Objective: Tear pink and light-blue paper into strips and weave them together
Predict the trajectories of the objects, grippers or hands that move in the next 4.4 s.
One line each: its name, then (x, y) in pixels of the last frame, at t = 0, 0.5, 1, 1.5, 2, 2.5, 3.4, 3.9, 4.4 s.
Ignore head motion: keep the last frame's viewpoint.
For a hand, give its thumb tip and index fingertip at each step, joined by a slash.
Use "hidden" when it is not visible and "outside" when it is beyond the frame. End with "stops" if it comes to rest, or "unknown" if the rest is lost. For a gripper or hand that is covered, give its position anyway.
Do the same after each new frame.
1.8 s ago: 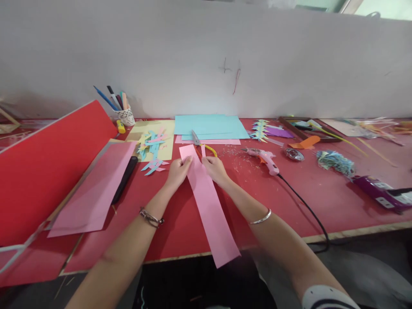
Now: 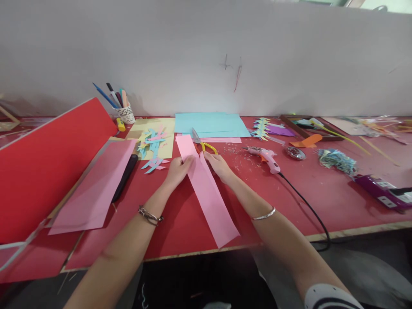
long pink paper sheet: (206, 189) (204, 189) (207, 185) (200, 183) (201, 180) (200, 177) (199, 173) stops

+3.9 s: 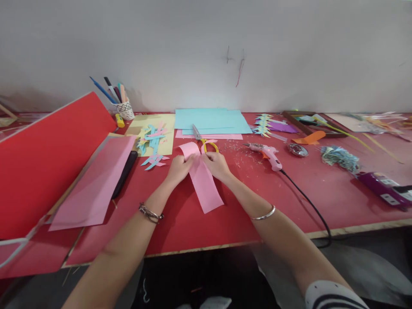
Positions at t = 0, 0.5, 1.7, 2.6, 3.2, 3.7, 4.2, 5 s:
long pink paper sheet: (200, 172) (199, 170) (192, 199) (204, 183) (195, 199) (193, 200) (216, 195) (199, 169)
left hand: (197, 156)/(184, 167) (195, 154)/(183, 165) (216, 174)/(202, 183) (192, 214)/(189, 200) (172, 220)/(171, 224) (163, 225)/(162, 232) (227, 253)/(223, 256) (200, 162)/(171, 121)
right hand: (204, 155)/(212, 163) (203, 156)/(212, 163) (214, 194)/(209, 198) (204, 200)/(204, 205) (206, 198)/(209, 201) (235, 179)/(232, 180) (226, 199)/(228, 207) (219, 173)/(225, 184)

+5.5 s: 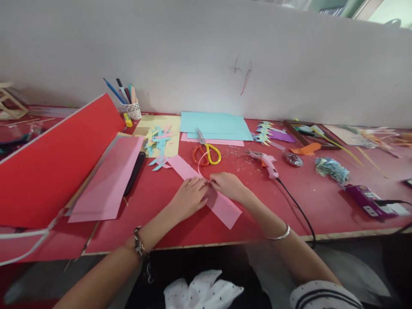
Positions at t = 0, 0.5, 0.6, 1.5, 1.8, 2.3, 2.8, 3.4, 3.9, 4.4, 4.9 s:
long pink paper sheet: (207, 192) (198, 181) (198, 180) (195, 179) (195, 179) (195, 179) (196, 179) (199, 181) (206, 192) (207, 191) (201, 188)
narrow pink paper strip: (200, 168) (200, 169) (199, 170) (199, 171) (199, 171) (198, 171) (199, 172) (199, 172) (199, 173) (200, 172) (205, 178)
left hand: (204, 195)/(207, 188) (209, 201)/(207, 188) (209, 201)/(207, 188) (209, 201)/(205, 186) (209, 201)/(205, 186) (209, 201)/(205, 187) (209, 201)/(205, 187) (209, 201)/(205, 187) (209, 200)/(205, 186) (210, 200)/(204, 186) (218, 215)/(222, 201)
right hand: (212, 181)/(213, 186) (213, 184)/(214, 190) (213, 184)/(213, 189) (212, 184)/(212, 187) (212, 184)/(212, 187) (210, 182)/(213, 188) (215, 184)/(216, 189) (217, 188)/(219, 193) (219, 191)/(221, 197) (225, 195)/(228, 202) (225, 197)/(228, 201)

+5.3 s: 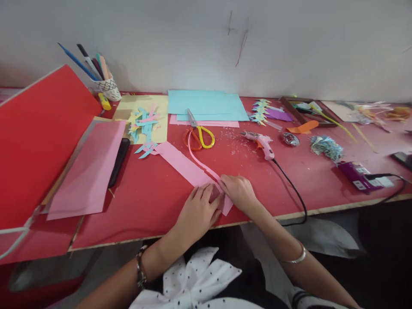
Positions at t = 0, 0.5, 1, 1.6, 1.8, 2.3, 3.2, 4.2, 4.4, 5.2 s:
long pink paper sheet: (194, 174) (195, 175) (195, 175) (194, 175) (194, 175) (194, 175) (194, 176) (196, 175) (196, 174) (201, 180)
narrow pink paper strip: (200, 163) (201, 164) (202, 164) (203, 166) (202, 165) (202, 163) (202, 169) (216, 154) (219, 151) (199, 158)
left hand: (218, 207)/(222, 195) (218, 207)/(221, 197) (218, 207)/(223, 195) (216, 208)/(226, 196) (216, 208)/(225, 197) (216, 209)/(225, 197) (217, 209)/(225, 197) (220, 209)/(226, 197) (216, 204)/(221, 189) (193, 143)/(201, 154)
right hand: (221, 181)/(224, 187) (221, 184)/(225, 191) (225, 185)/(230, 193) (226, 186)/(229, 195) (225, 186)/(229, 195) (225, 185)/(230, 193) (229, 187)/(233, 197) (238, 182)/(237, 189) (240, 175)/(240, 185) (209, 157)/(201, 148)

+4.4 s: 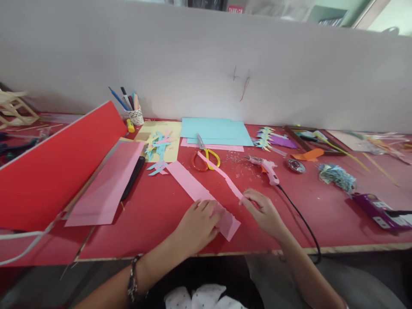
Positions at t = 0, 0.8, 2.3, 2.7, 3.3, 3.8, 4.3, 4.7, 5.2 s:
narrow pink paper strip: (222, 173) (203, 179) (207, 175) (210, 180) (209, 181) (206, 186) (212, 182) (206, 180) (207, 181)
left hand: (218, 227)/(224, 212) (200, 165)/(206, 175) (195, 169)/(196, 177) (205, 185)/(206, 182) (205, 185)/(198, 190) (206, 187)/(203, 191) (199, 178)/(199, 174) (201, 176)/(202, 173) (203, 175)/(205, 175)
right hand: (242, 198)/(242, 209) (212, 179)/(205, 170) (220, 173)/(226, 178) (216, 178)/(219, 185) (220, 172)/(219, 179) (209, 188)/(215, 197) (220, 174)/(215, 179) (210, 184)/(218, 196) (210, 187)/(223, 195)

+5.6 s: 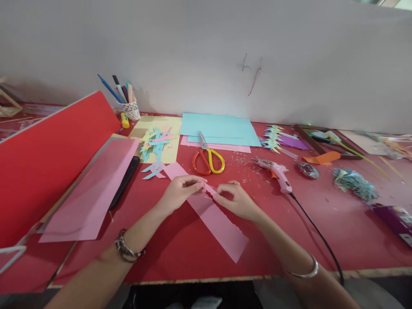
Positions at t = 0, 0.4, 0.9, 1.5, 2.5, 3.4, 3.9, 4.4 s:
narrow pink paper strip: (210, 189) (210, 189) (210, 189) (210, 191) (212, 189) (208, 177) stops
left hand: (206, 184)/(207, 182) (208, 185)/(212, 186) (210, 187)/(214, 189) (210, 188)/(215, 193) (204, 180)/(207, 183) (191, 169)/(193, 174) (188, 166)/(190, 170) (183, 165)/(187, 165)
right hand: (212, 195)/(221, 203) (212, 191)/(216, 202) (213, 190)/(219, 203) (212, 191)/(217, 203) (210, 197)/(212, 200) (225, 179)/(226, 188) (229, 173)/(231, 184) (228, 180)/(234, 194)

